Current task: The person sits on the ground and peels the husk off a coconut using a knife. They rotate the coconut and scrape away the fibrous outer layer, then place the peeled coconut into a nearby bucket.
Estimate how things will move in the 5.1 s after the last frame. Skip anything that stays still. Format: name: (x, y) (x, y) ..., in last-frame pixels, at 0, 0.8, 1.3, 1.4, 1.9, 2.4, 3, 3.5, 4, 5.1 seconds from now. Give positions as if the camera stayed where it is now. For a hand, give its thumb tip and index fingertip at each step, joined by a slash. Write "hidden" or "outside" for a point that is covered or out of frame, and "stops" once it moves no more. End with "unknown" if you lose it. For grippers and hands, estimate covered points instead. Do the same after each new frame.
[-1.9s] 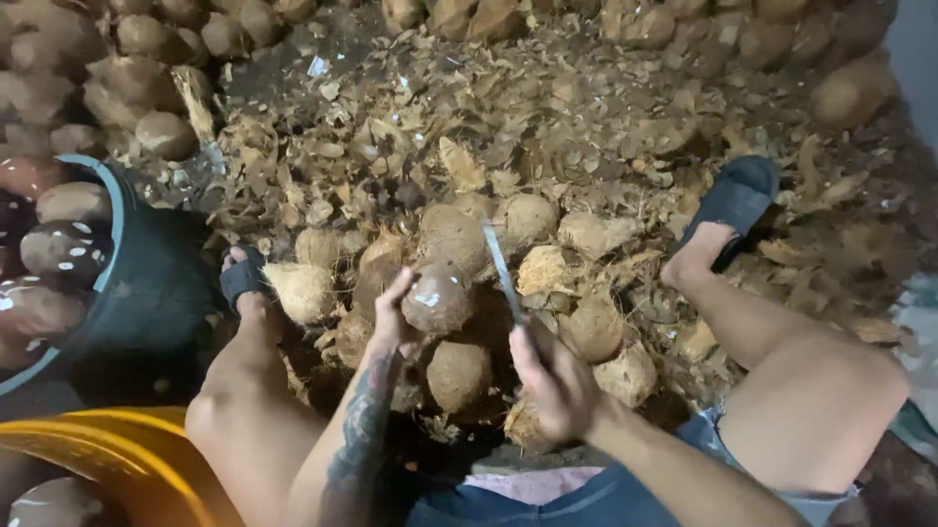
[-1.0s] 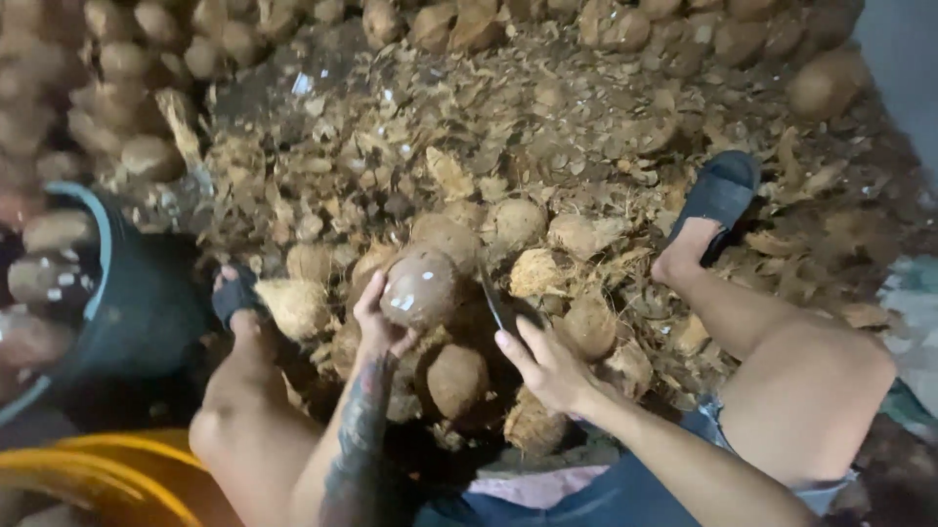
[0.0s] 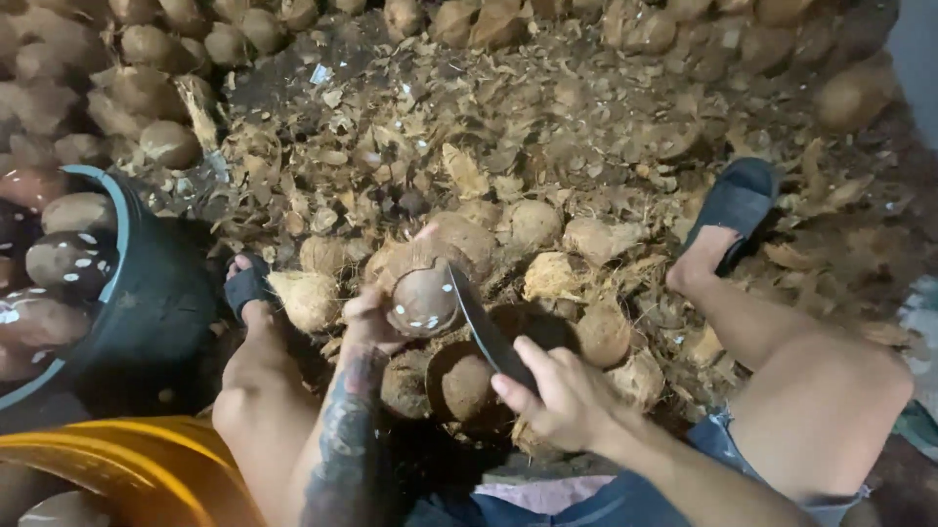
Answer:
brown coconut with white patches: (422, 291) (443, 279) (445, 275) (443, 277) (463, 284) (450, 284) (447, 290) (450, 290) (460, 296) (463, 295)
large knife with pink-wrapped handle: (495, 346) (541, 316) (538, 313) (585, 372) (521, 318) (547, 335) (530, 346) (504, 342) (621, 414) (566, 332)
left hand: (377, 294)/(432, 234) (454, 278)/(416, 236) (456, 279)/(418, 235) (458, 276)/(418, 238) (460, 280)/(434, 252) (445, 284)/(423, 234) (433, 283)/(425, 246) (430, 273)/(434, 252) (439, 269)/(443, 255) (443, 278)/(441, 259)
right hand: (501, 379)/(510, 386) (545, 381)/(521, 375) (544, 346)/(534, 375) (570, 362)/(533, 387) (536, 292)/(515, 345) (522, 333)/(532, 355) (530, 357)/(521, 374) (542, 400)/(523, 376) (569, 462)/(549, 409) (555, 392)/(544, 408)

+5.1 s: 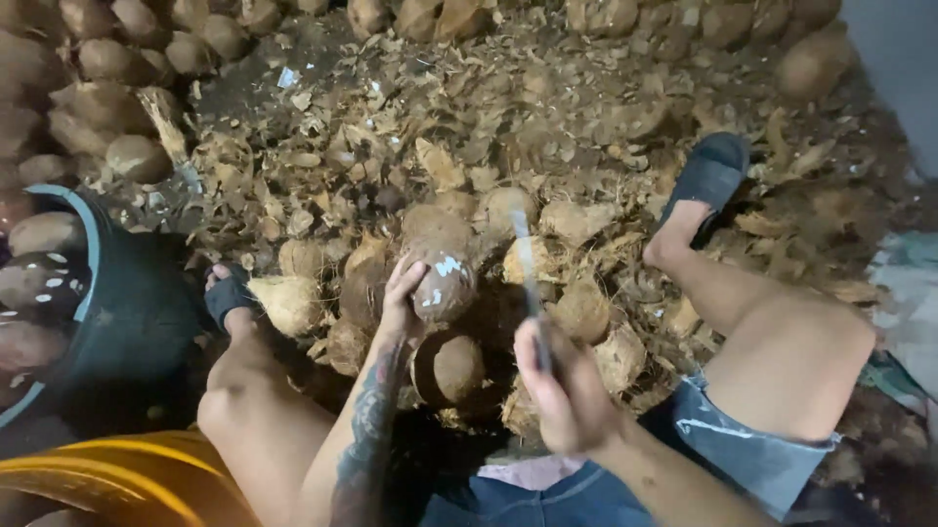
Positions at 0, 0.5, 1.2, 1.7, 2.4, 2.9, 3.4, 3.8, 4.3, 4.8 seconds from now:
large knife with pink-wrapped handle: (535, 307) (492, 301) (535, 306) (502, 301) (492, 327) (488, 314) (531, 351) (521, 312) (496, 309) (525, 317)
left hand: (419, 269)/(418, 252) (401, 261)/(409, 246) (412, 256)/(406, 240) (389, 259)/(429, 251) (399, 261)/(424, 256) (407, 261)/(426, 256) (410, 263)/(444, 256) (394, 257)/(421, 248) (385, 257)/(414, 247) (396, 266)/(426, 254)
right hand: (527, 365)/(520, 383) (473, 331)/(479, 328) (517, 366)/(507, 379) (505, 327)/(509, 355) (486, 336)/(491, 355) (480, 340)/(486, 343) (532, 421)/(522, 381) (522, 350)/(507, 351) (494, 338)/(496, 352) (519, 317)/(534, 336)

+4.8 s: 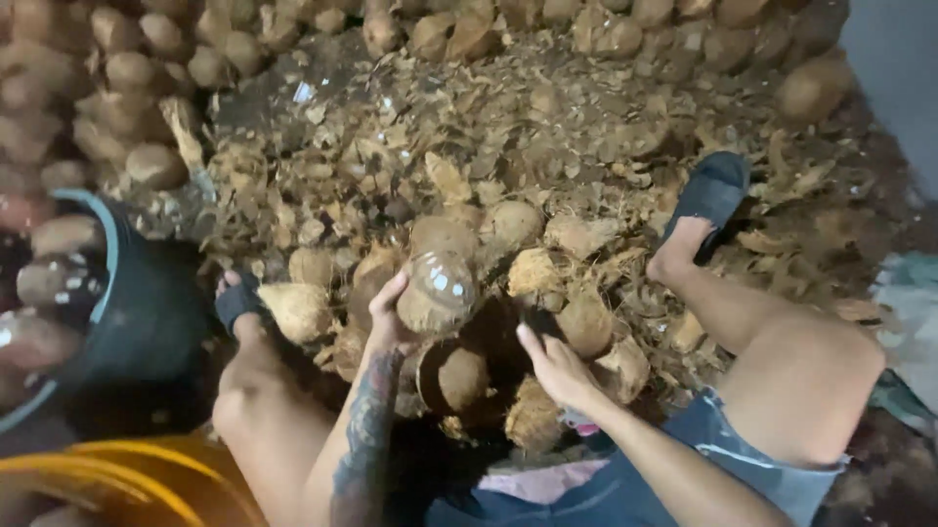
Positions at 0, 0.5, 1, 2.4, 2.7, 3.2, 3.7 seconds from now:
brown coconut with white patches: (437, 293) (447, 287) (437, 278) (442, 278) (433, 285) (438, 287) (421, 280)
large knife with pink-wrapped handle: (529, 325) (531, 322) (480, 317) (586, 331) (530, 318) (525, 317) (479, 313)
left hand: (406, 270)/(435, 259) (433, 271)/(434, 253) (419, 267)/(432, 248) (417, 261)/(437, 252) (399, 257)/(426, 244) (412, 255)/(429, 253) (390, 267)/(407, 259)
right hand: (524, 324)/(537, 344) (501, 330)/(504, 358) (506, 356)/(510, 368) (579, 376)/(546, 381) (515, 321)/(523, 358) (497, 320)/(497, 336) (501, 343)/(512, 377)

